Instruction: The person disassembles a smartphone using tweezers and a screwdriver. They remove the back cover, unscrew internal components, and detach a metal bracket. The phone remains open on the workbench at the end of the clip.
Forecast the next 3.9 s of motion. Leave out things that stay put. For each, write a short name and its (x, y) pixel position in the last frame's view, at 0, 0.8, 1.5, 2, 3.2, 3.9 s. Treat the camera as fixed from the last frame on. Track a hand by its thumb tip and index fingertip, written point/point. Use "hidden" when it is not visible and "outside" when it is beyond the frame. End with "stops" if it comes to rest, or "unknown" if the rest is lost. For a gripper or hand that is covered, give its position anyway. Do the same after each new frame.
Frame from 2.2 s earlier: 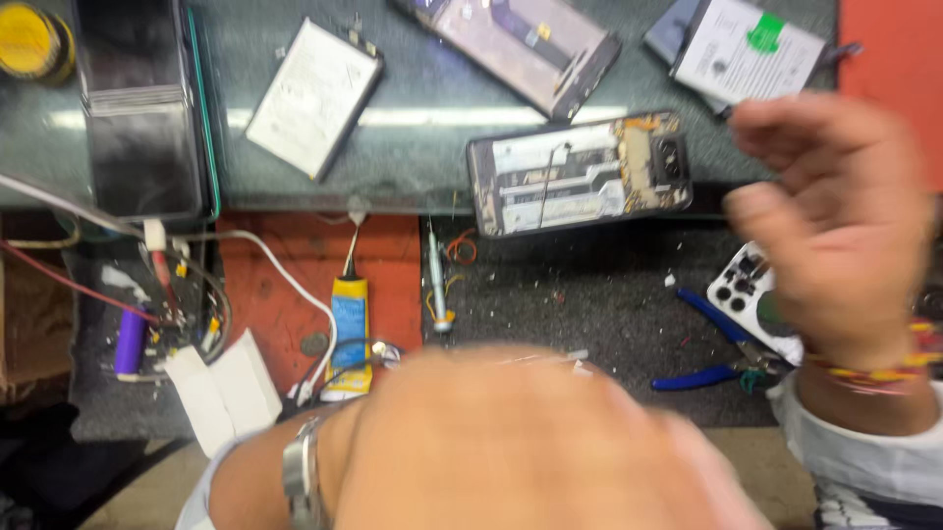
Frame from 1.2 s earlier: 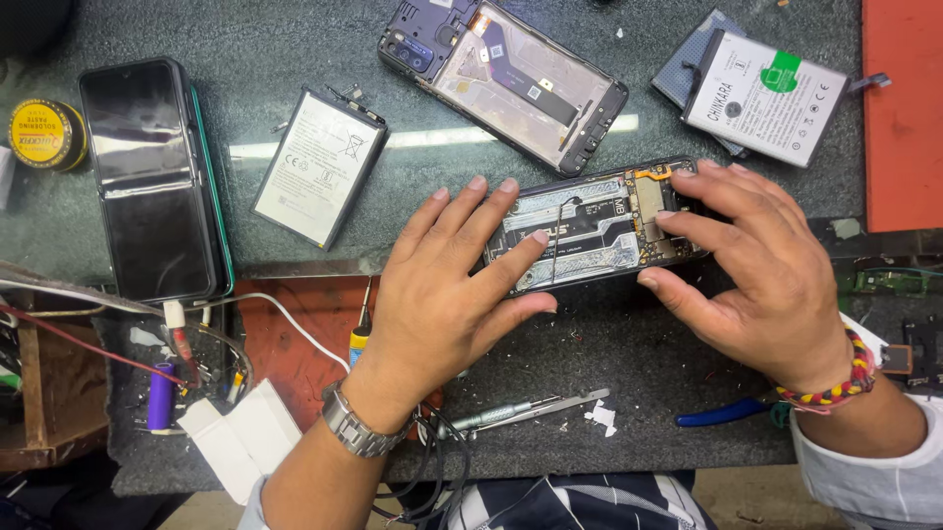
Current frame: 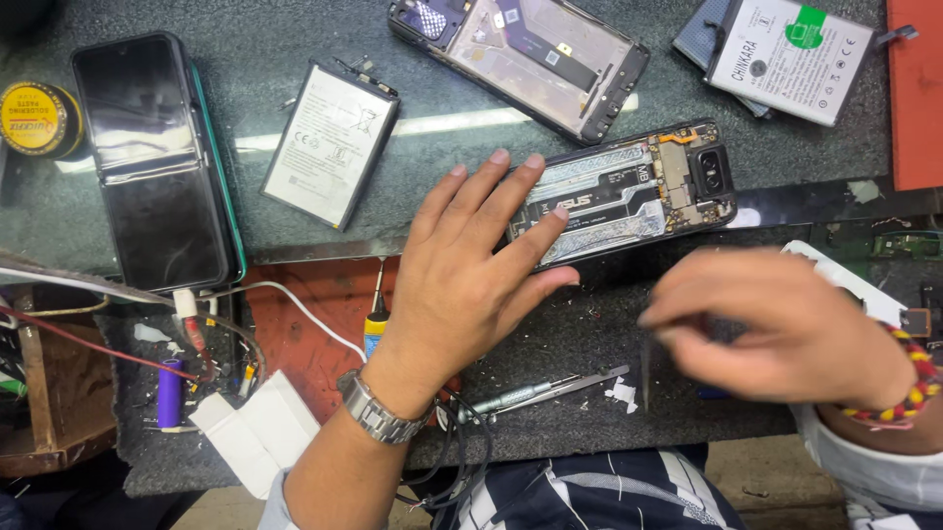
opened ASUS smartphone: (619, 194) (616, 188) (625, 180) (653, 194) (597, 170) (620, 157)
metal tweezers: (569, 387) (569, 387) (569, 387) hidden (545, 397) (637, 354)
thin black antenna cable: (645, 361) hidden hidden hidden (558, 338) (558, 338)
left hand: (573, 279)/(557, 216) (572, 274)/(539, 175) (548, 277)/(567, 254) (566, 295)/(606, 320) (526, 257)/(543, 247) (528, 254)/(539, 228)
right hand: (669, 332)/(656, 309) (706, 262)/(726, 235) (656, 264)/(667, 243) (629, 286)/(638, 266) (597, 403)/(585, 384) (631, 364)/(625, 349)

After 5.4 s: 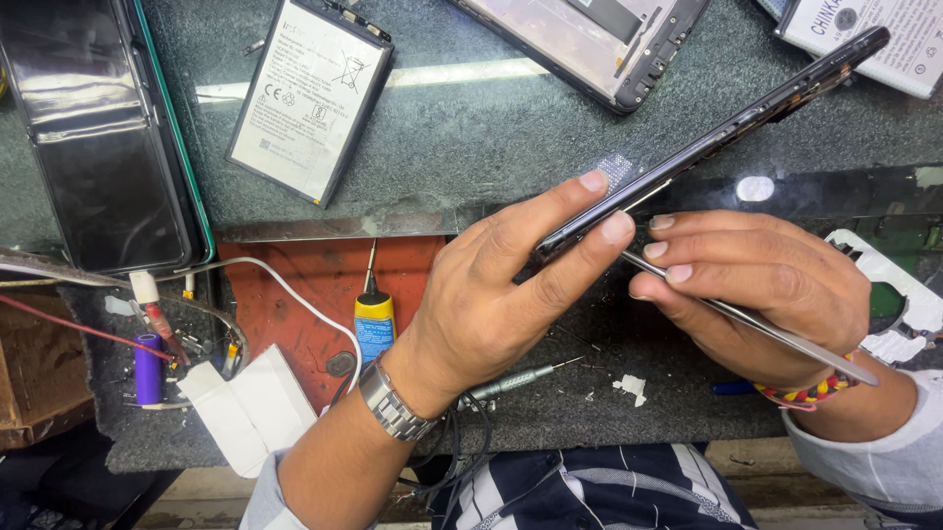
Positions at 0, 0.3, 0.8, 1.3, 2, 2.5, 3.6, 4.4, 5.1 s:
metal tweezers: (744, 317) (760, 305) (766, 306) (754, 297) (763, 292) (766, 296) (852, 251) (845, 276) (824, 281)
left hand: (588, 263)/(618, 234) (583, 265)/(621, 235) (583, 264)/(618, 234) (573, 252)/(615, 227) (558, 241)/(611, 217) (566, 241)/(612, 218) (569, 246)/(608, 216) (557, 246)/(608, 213) (558, 247)/(609, 209)
right hand: (633, 286)/(682, 265) (643, 273)/(689, 257) (650, 280)/(702, 261) (636, 273)/(681, 257) (643, 262)/(684, 257) (645, 262)/(689, 259) (719, 207)/(770, 213) (710, 234)/(763, 228) (697, 227)/(752, 228)

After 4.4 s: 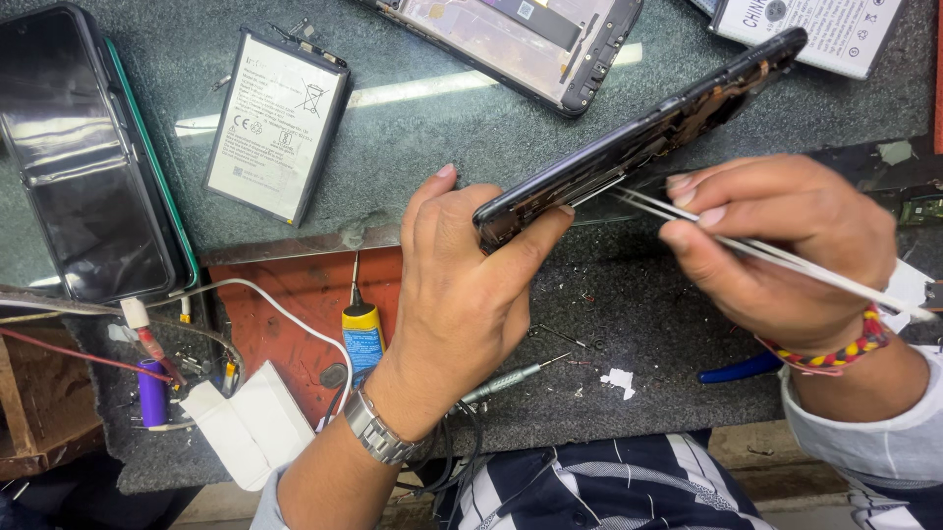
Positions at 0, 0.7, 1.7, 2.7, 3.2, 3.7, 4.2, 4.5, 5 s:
opened ASUS smartphone: (641, 143) (637, 134) (614, 125) (608, 150) (565, 286) (553, 342) (564, 309) stops
metal tweezers: (774, 255) (751, 260) (786, 244) (665, 233) (667, 245) (670, 257) (774, 278) (722, 318) (734, 323)
left hand: (521, 246)/(564, 211) (522, 247)/(564, 207) (522, 244)/(557, 204) (591, 297)/(591, 247) (445, 368)/(385, 170) (479, 321)/(510, 186) (544, 342)/(500, 191) (553, 370)/(499, 187) (551, 364)/(487, 190)
right hand: (666, 224)/(713, 215) (651, 218)/(697, 216) (681, 203)/(726, 200) (628, 250)/(591, 268) (642, 312)/(630, 327) (654, 290)/(634, 305) (720, 266)/(748, 257) (651, 308)/(679, 296) (661, 315)/(691, 301)

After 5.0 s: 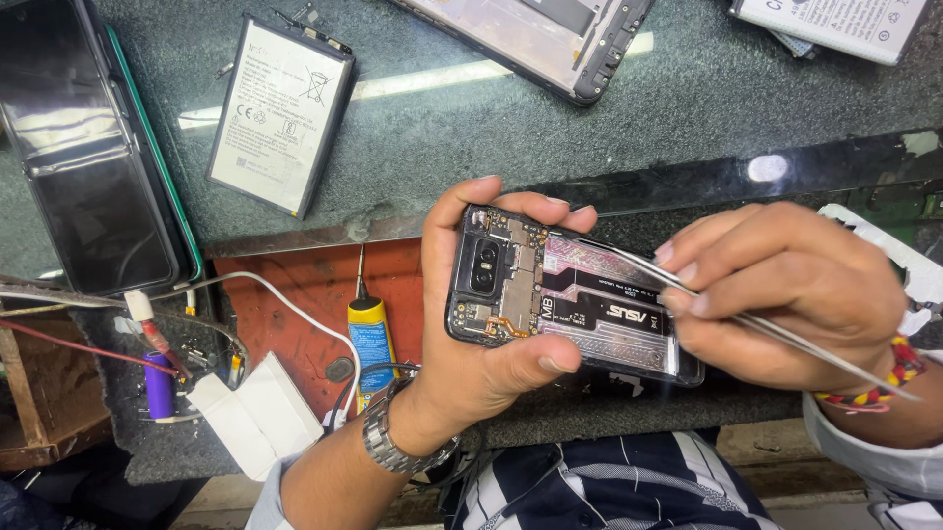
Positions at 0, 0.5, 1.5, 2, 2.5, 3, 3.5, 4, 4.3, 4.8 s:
opened ASUS smartphone: (575, 299) (547, 294) (543, 293) (543, 293) (542, 291) (542, 293) (547, 295) (567, 318) (576, 329) (576, 332)
metal tweezers: (748, 319) (824, 279) (788, 301) (786, 301) (782, 305) (784, 300) (769, 311) (763, 332) (767, 343) (767, 350)
left hand: (561, 361)/(495, 182) (492, 311)/(456, 170) (491, 301)/(449, 181) (493, 297)/(451, 181) (493, 303)/(451, 182) (494, 303)/(452, 177) (517, 315)/(470, 183) (555, 369)/(515, 185) (566, 396)/(544, 193) (570, 400)/(545, 189)
right hand: (672, 311)/(704, 297) (765, 246)/(755, 221) (688, 288)/(722, 288) (685, 289)/(723, 289) (676, 296)/(713, 284) (676, 290)/(715, 284) (661, 301)/(690, 286) (651, 315)/(687, 301) (645, 324)/(681, 313) (650, 334)/(682, 320)

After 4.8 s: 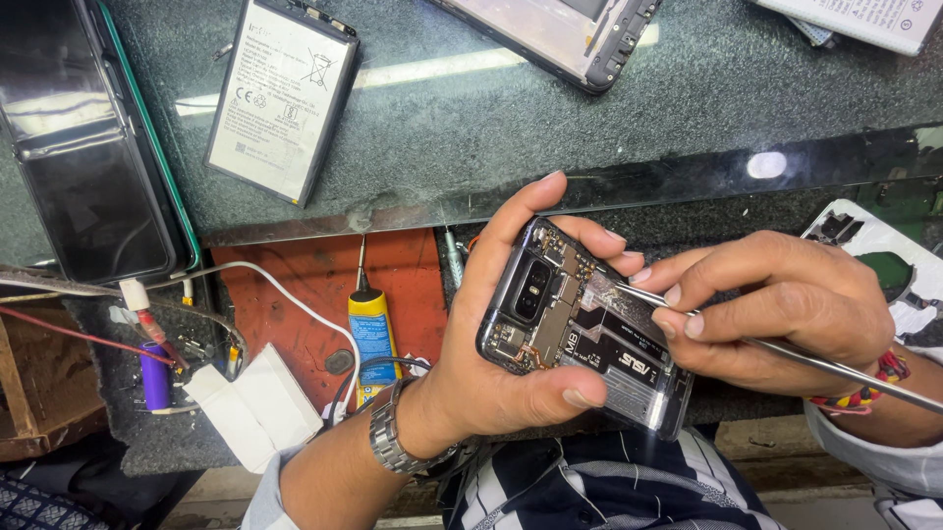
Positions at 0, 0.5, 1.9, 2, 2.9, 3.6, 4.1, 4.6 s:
opened ASUS smartphone: (585, 327) (584, 327) (593, 329) (593, 330) (585, 320) (566, 346) (554, 338) (556, 340)
metal tweezers: (778, 347) (771, 351) (779, 325) (781, 313) (754, 321) (743, 388) (792, 370) (750, 370)
left hand: (581, 397)/(553, 180) (581, 394)/(548, 188) (599, 439)/(562, 190) (592, 439)/(562, 189) (577, 421)/(551, 175) (465, 331)/(557, 173) (443, 288)/(579, 180) (477, 297)/(585, 193)
right hand: (657, 329)/(691, 316) (651, 331)/(684, 323) (662, 314)/(699, 309) (671, 310)/(709, 310) (654, 299)/(665, 250) (627, 328)/(645, 308) (703, 356)/(737, 351) (646, 344)/(673, 338)

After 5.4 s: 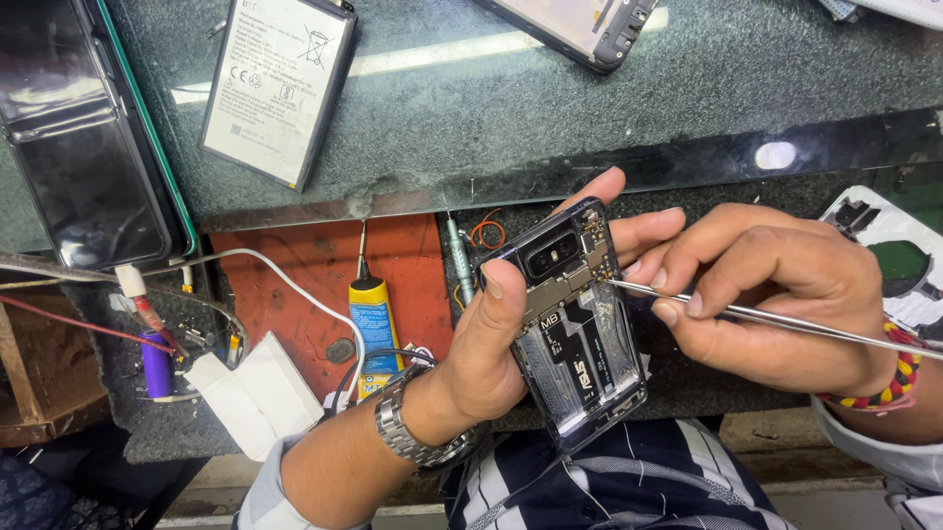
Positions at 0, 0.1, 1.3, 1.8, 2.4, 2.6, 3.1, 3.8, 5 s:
opened ASUS smartphone: (567, 325) (566, 326) (618, 231) (651, 301) (648, 310) (647, 312) (627, 304) (620, 302) (619, 304)
metal tweezers: (774, 318) (773, 319) hidden (864, 237) (860, 235) (880, 254) (867, 289) (837, 293) (840, 297)
black boAt product box: hidden hidden (94, 449) (94, 449) (94, 449) (94, 449) (197, 430) (217, 443) hidden
left hand: (492, 259)/(607, 179) (491, 259)/(608, 180) (405, 272)/(522, 125) (523, 233)/(668, 243) (575, 254)/(679, 248) (537, 309)/(564, 205) (167, 415)/(51, 421) (191, 460)/(164, 455) unknown
right hand: (672, 313)/(703, 314) (675, 314)/(705, 316) (754, 209)/(751, 189) (792, 227)/(802, 186) (762, 221)/(775, 198) (771, 228)/(781, 204) (738, 242)/(745, 221) (711, 248)/(721, 222) (709, 250)/(717, 225)

